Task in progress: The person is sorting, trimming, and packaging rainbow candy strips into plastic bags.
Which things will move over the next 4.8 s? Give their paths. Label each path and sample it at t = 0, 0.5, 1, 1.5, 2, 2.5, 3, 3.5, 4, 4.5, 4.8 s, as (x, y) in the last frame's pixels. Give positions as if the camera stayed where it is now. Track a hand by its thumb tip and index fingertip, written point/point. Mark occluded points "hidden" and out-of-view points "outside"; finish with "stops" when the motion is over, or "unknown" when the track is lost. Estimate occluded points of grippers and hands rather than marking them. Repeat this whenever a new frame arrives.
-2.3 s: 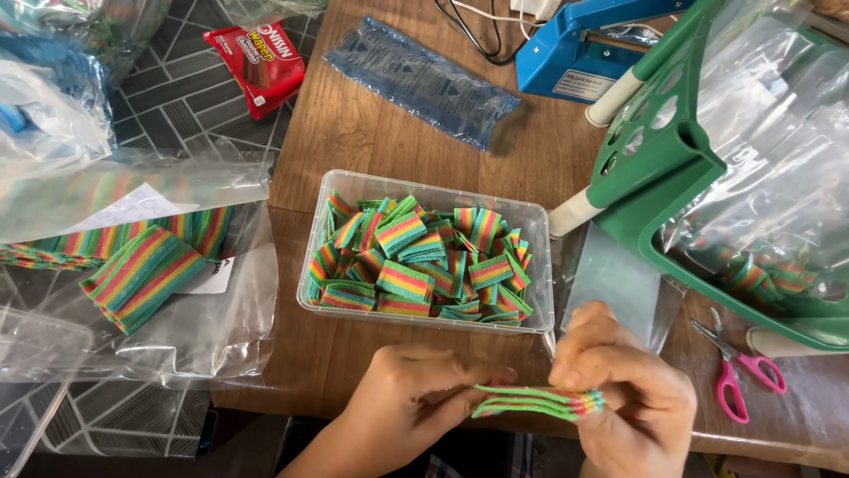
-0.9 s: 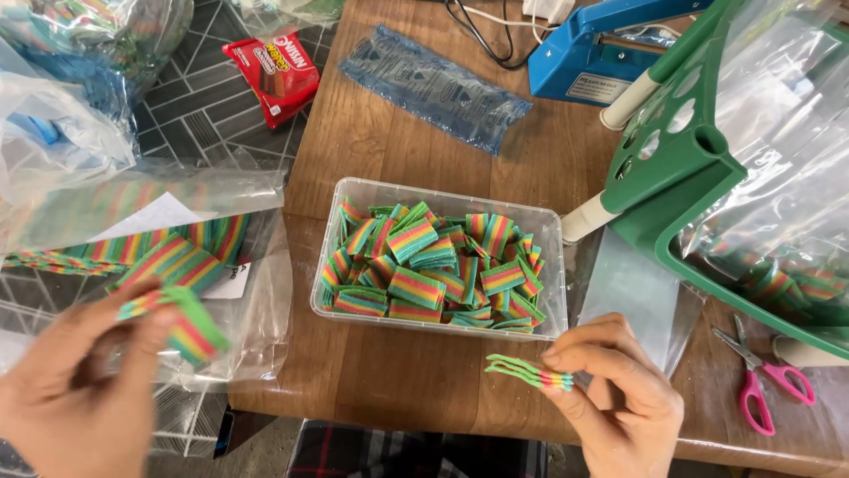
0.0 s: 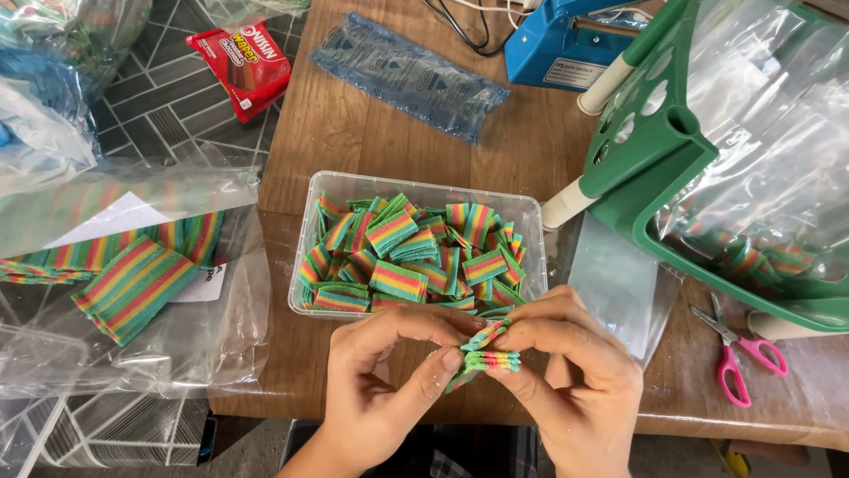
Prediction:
stack of rainbow candy strips: (488, 362) (494, 362) (493, 357) (489, 404) (576, 470) (519, 381) (524, 382) (524, 382) (523, 389) (539, 408) (536, 386)
small bunch of rainbow candy strips: (483, 337) (483, 344) (484, 342) (484, 363) (399, 241) (517, 351) (526, 357) (528, 370) hidden hidden hidden
left hand: (459, 351)/(461, 348) (461, 366)/(470, 359) (458, 365)/(476, 359) (471, 368)/(472, 356) (374, 235)/(380, 228) (492, 357)/(503, 347) (495, 362)/(511, 359) (505, 374)/(511, 367) (501, 432)/(472, 375) (502, 457)/(488, 398) (514, 443)/(501, 412)
right hand: (491, 361)/(502, 342) (490, 360)/(508, 336) (497, 353)/(504, 335) (501, 393)/(502, 386) (636, 476)/outside (522, 378)/(541, 362) (523, 381)/(546, 364) (528, 379)/(538, 325) (555, 395)/(547, 362) (567, 420)/(549, 384) (564, 396)/(560, 364)

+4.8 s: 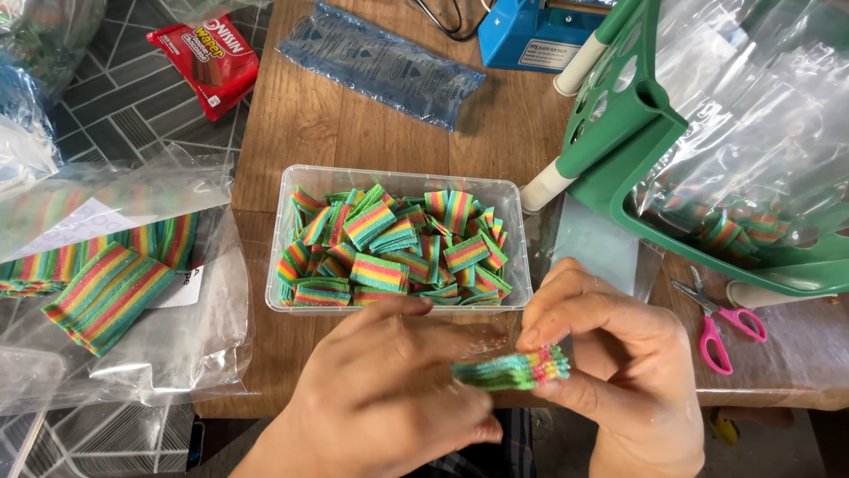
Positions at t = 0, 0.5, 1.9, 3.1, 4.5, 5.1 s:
pink-handled scissors: (716, 317) (716, 317) (541, 332) (534, 310) (539, 309) (555, 308)
stack of rainbow candy strips: (512, 370) (452, 322) (460, 288) (467, 295) (470, 304) (450, 252)
left hand: (492, 429)/(477, 400) (455, 352)/(464, 316) (443, 324)/(482, 278) (459, 327)/(491, 269) (458, 337)/(495, 284) (433, 276)/(490, 234)
right hand: (540, 379)/(535, 347) (715, 315)/(754, 304) (558, 407)/(583, 287) (551, 391)/(559, 274) (540, 357)/(576, 289) (560, 356)/(587, 294)

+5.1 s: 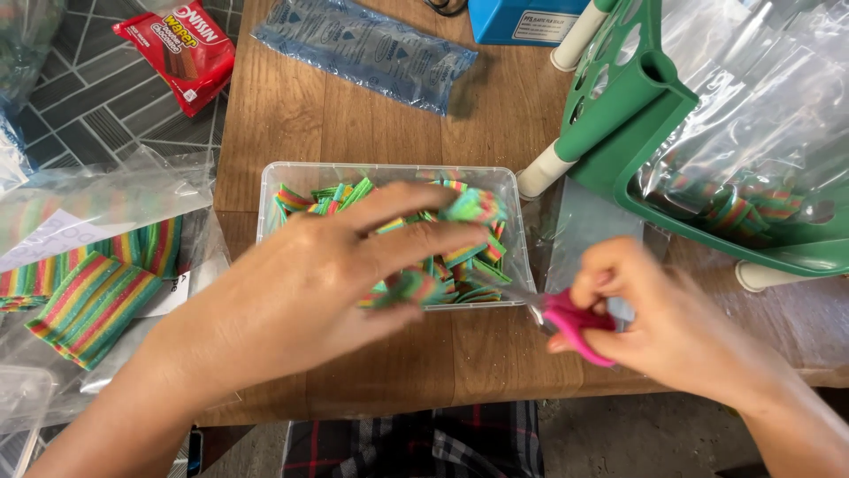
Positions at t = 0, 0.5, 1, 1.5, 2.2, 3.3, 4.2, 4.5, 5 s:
pink-handled scissors: (554, 313) (722, 334) (724, 306) stops
stack of rainbow candy strips: (444, 246) (376, 239) (376, 239) (376, 239) hidden hidden hidden hidden hidden
wide sheet of rainbow candy strips: (93, 308) (93, 308) (93, 308) (87, 333) (430, 322) (405, 334) (450, 375) (456, 382) (452, 387)
left hand: (422, 282)/(482, 234) (310, 231)/(312, 194) (83, 323)/(24, 271) (110, 329)/(84, 321) (417, 323)/(419, 311) (368, 297)/(379, 274) (452, 386)/(463, 364) (461, 400)/(481, 371) (463, 401)/(481, 376)
right hand: (563, 351)/(590, 286) (695, 367)/(770, 324) (745, 315)/(755, 300) (697, 325)/(704, 312) (466, 304)/(489, 273) (543, 429)/(570, 420) (505, 367)/(523, 328) (507, 371)/(518, 332) (507, 383)/(514, 356)

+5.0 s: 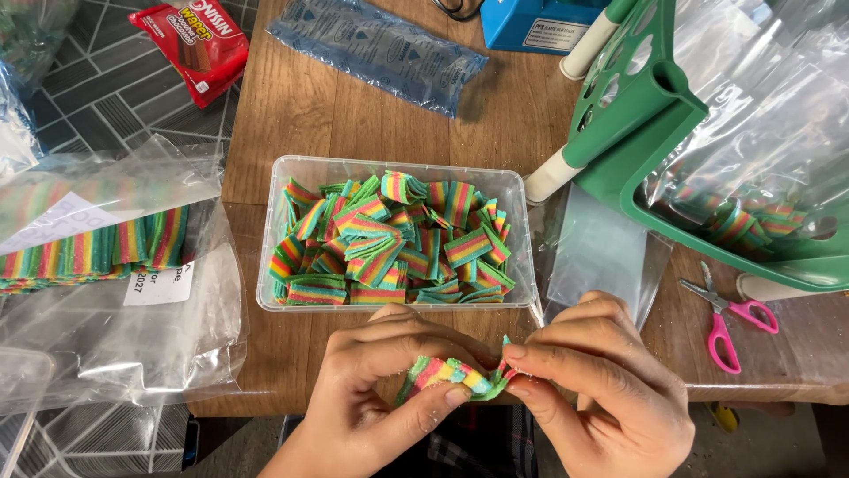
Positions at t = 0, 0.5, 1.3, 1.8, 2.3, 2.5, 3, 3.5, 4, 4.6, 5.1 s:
wide sheet of rainbow candy strips: (460, 377) (462, 380) (478, 364) (477, 353) (470, 369) (474, 367) (473, 364) (501, 392) (498, 389) (498, 365) (497, 382)
left hand: (470, 392)/(486, 370) (466, 396)/(488, 384) (423, 326)/(437, 332) (482, 361)/(472, 338) (453, 354)/(460, 359) (455, 356)/(465, 354) (449, 365)/(461, 363) (471, 402)/(487, 390) (468, 397)/(483, 388) (458, 331)/(454, 311) (467, 370)/(483, 373)
right hand: (512, 377)/(520, 351) (510, 381)/(513, 348) (597, 406)/(601, 396) (509, 375)/(520, 350) (512, 386)/(512, 359) (520, 384)/(517, 358) (509, 376)/(517, 362) (523, 391)/(538, 372) (518, 392)/(533, 372) (554, 410)/(561, 389) (524, 396)/(530, 381)

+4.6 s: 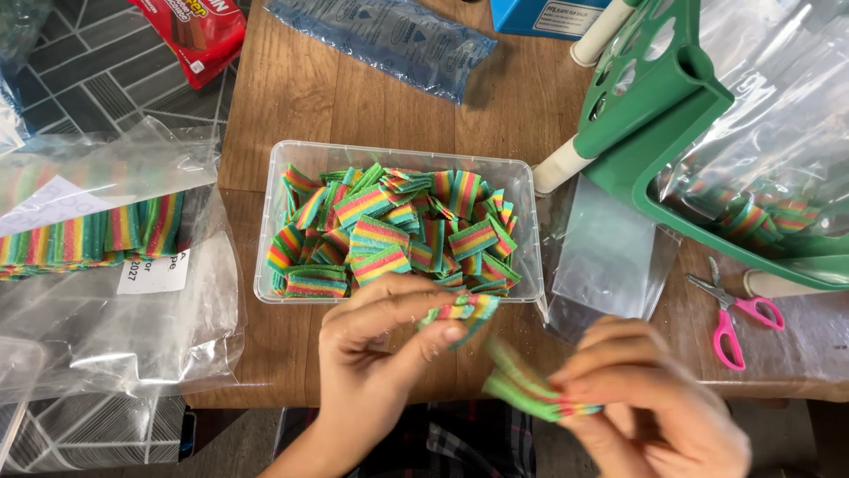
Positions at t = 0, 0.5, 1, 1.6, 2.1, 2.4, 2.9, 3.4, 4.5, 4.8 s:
wide sheet of rainbow candy strips: (504, 361) (502, 379) (498, 384) (498, 389) (515, 358) (624, 378) (529, 373) (535, 371) (533, 397) (539, 401)
left hand: (463, 325)/(459, 304) (472, 366)/(488, 369) (466, 373)/(486, 379) (472, 373)/(486, 384) (417, 335)/(442, 333) (364, 294)/(380, 279) (496, 360)/(495, 348) (506, 365)/(507, 353) (504, 413)/(510, 388) (508, 417)/(510, 382)
right hand: (562, 409)/(569, 387) (531, 394)/(537, 379) (532, 392)/(536, 374) (521, 400)/(529, 383) (590, 388)/(586, 361) (691, 387)/(687, 360) (548, 386)/(548, 358) (538, 370)/(565, 353) (542, 409)/(555, 366) (548, 397)/(535, 376)

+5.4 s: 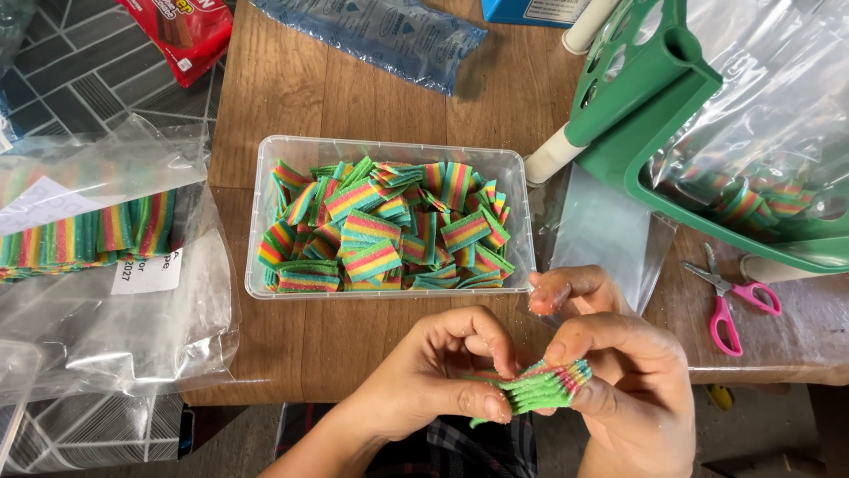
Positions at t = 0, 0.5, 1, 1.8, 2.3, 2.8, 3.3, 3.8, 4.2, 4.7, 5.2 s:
pink-handled scissors: (728, 295) (728, 295) (728, 295) (728, 295) (728, 295) (728, 295) (745, 322) (660, 314) (537, 303) (521, 292) (519, 286)
wide sheet of rainbow candy strips: (540, 388) (546, 351) (554, 306) (561, 368) (570, 331) (428, 252) (403, 216) (421, 219) (451, 255) stops
left hand: (505, 413)/(500, 373) (525, 388)/(549, 389) (531, 369)/(563, 343) (514, 429)/(498, 350) (546, 364)/(564, 386) (433, 292)/(445, 234) (408, 257)/(414, 201) (417, 260)/(435, 204) (449, 301)/(476, 239) (440, 305)/(483, 238) (440, 302)/(484, 232)
right hand: (577, 383)/(556, 356) (583, 358)/(580, 318) (578, 318)/(577, 283) (637, 382)/(598, 335) (614, 341)/(604, 291) (769, 313)/(799, 294) (741, 360)/(770, 340) unknown

